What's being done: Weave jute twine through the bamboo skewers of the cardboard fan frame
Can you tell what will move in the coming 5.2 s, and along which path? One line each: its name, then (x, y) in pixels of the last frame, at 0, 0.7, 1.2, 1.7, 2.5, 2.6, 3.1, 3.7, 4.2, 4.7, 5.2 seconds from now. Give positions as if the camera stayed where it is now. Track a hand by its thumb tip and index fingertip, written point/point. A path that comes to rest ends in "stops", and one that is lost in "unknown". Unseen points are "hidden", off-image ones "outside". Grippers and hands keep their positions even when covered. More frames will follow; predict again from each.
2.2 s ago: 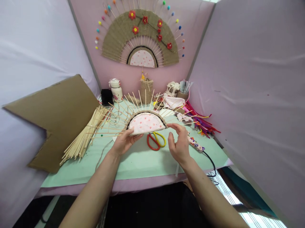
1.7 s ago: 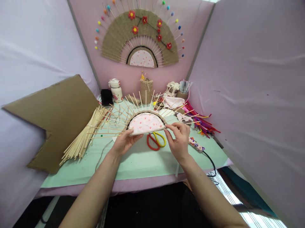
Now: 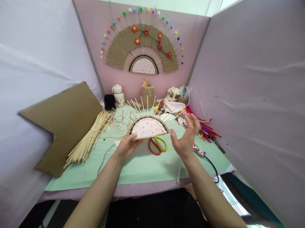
cardboard fan frame with bamboo skewers: (148, 126) (150, 114) (158, 108) (179, 102) (147, 104) (146, 104) (145, 108) (144, 109) (140, 110) (144, 111) (144, 110)
long tangled jute twine: (120, 121) (120, 121) (120, 121) (113, 124) (109, 128) stops
left hand: (137, 133)/(140, 131) (140, 127)/(142, 118) (126, 114)/(133, 111) (112, 108)/(111, 107) (134, 106)/(135, 104) (133, 107)/(134, 104) (133, 109)/(134, 106) (131, 111)/(132, 107) (126, 113)/(126, 109) (130, 112)/(132, 108) (128, 108)/(132, 107)
right hand: (172, 129)/(184, 115) (153, 114)/(152, 113) (161, 104)/(160, 101) (182, 101)/(181, 98) (150, 105)/(151, 102) (152, 107)/(154, 105) (156, 110)/(158, 110) (160, 109)/(158, 110) (171, 113)/(168, 117) (160, 107)/(159, 108) (164, 103)/(162, 107)

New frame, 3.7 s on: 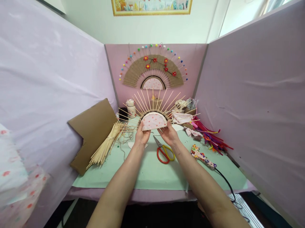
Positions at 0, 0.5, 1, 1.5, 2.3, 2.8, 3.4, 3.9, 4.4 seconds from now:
cardboard fan frame with bamboo skewers: (154, 120) (150, 121) (154, 122) (153, 121) (149, 118) (144, 118) (144, 119) (141, 119) (141, 120)
short jute twine offcut: (150, 133) (150, 133) (150, 133) (150, 133) (150, 133) (150, 133) (159, 127) hidden hidden
left hand: (142, 122)/(143, 118) (138, 123)/(139, 120) (142, 122)/(143, 119) (141, 119)/(144, 118) (141, 120)/(140, 117) (136, 121)/(136, 116) (136, 124)/(135, 118) (132, 123)/(132, 118) (132, 124)/(132, 118)
right hand: (167, 120)/(166, 121) (178, 123)/(175, 127) (167, 119)/(167, 120) (171, 115)/(169, 118) (165, 125)/(164, 126) (157, 131)/(156, 131) (162, 128)/(161, 127) unknown

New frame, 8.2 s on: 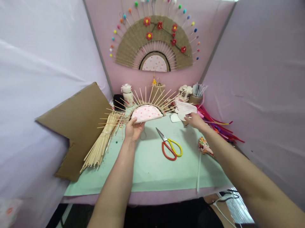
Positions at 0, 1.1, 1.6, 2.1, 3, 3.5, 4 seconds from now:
cardboard fan frame with bamboo skewers: (146, 113) (174, 106) (164, 110) (153, 118) stops
long tangled jute twine: hidden (133, 122) (124, 121) stops
left hand: (137, 118)/(137, 112) (137, 119)/(136, 121) (153, 122)/(151, 118) (145, 118)/(146, 115) stops

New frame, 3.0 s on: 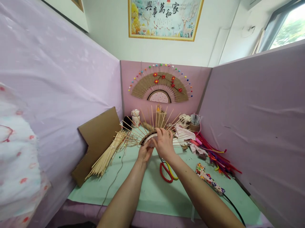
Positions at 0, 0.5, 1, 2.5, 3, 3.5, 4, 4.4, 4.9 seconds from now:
cardboard fan frame with bamboo skewers: (152, 137) (153, 137) (154, 138) (153, 135) (153, 136) (152, 145) (153, 148) (157, 153) (157, 153)
red and yellow scissors: (166, 170) (166, 170) (166, 170) (173, 140) (179, 139) (193, 125) (204, 113) (196, 117) (198, 118)
left hand: (151, 140)/(150, 136) (151, 140)/(150, 135) (150, 139)/(150, 135) (145, 138)/(146, 133) (146, 138)/(145, 133) (143, 147)/(142, 144) (145, 150)/(145, 148) (150, 156)/(148, 150) (148, 156)/(147, 149)
right hand: (154, 137)/(156, 129) (152, 138)/(147, 131) (152, 141)/(149, 134) (168, 139)/(169, 138) (184, 148)/(183, 146) unknown

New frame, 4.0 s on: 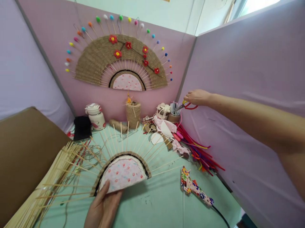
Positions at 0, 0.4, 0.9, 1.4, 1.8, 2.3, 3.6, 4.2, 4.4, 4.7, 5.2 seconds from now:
cardboard fan frame with bamboo skewers: (123, 172) (128, 181) (128, 184) (131, 195) (137, 197) (135, 205) stops
red and yellow scissors: (186, 104) (176, 108) (178, 111) stops
colorful patterned glue gun: (194, 187) (194, 187) (194, 187) (210, 181) (210, 185) stops
long tangled jute twine: (92, 154) (92, 154) (92, 154) (92, 154) (92, 154) (92, 154) (92, 154) (92, 154) (93, 161) (92, 160) (86, 161)
small pink fabric scrap: (180, 148) (180, 148) (180, 148) (180, 148) (180, 148) (186, 135) hidden hidden hidden hidden hidden
left hand: (108, 182)/(110, 171) (117, 190)/(115, 176) (114, 193)/(112, 178) (118, 202)/(117, 185) (122, 212)/(126, 198) (121, 227)/(130, 219) outside/(131, 222) (63, 193)/(68, 187) (68, 190)/(68, 191) (66, 189)/(67, 190) (33, 141)/(33, 141)
right hand: (189, 100)/(188, 102) (178, 105)/(178, 106) (196, 174)/(196, 169) (218, 190)/(215, 183) (196, 160)/(196, 154) (190, 136)/(189, 137) outside (135, 217)/(130, 207) (131, 220)/(125, 209) outside outside/(120, 223)

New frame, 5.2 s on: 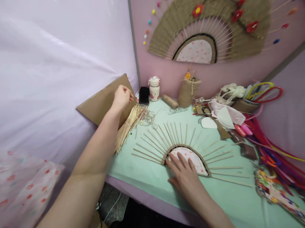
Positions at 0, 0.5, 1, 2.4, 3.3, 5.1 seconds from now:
small jute twine spool: (170, 101) (170, 101) (170, 101) (171, 93) (151, 72) hidden
long tangled jute twine: (146, 117) (145, 113) (166, 121) (148, 112) (148, 112) (167, 86)
left hand: (128, 92)/(129, 91) (123, 8)/(124, 0) (169, 103)/(171, 102) (163, 96)/(169, 84) (148, 82)/(150, 77) unknown
right hand: (175, 175)/(165, 161) (174, 169)/(168, 154) (179, 115)/(175, 118) (177, 95)/(176, 88) (165, 95)/(165, 98) (165, 82)/(169, 85)

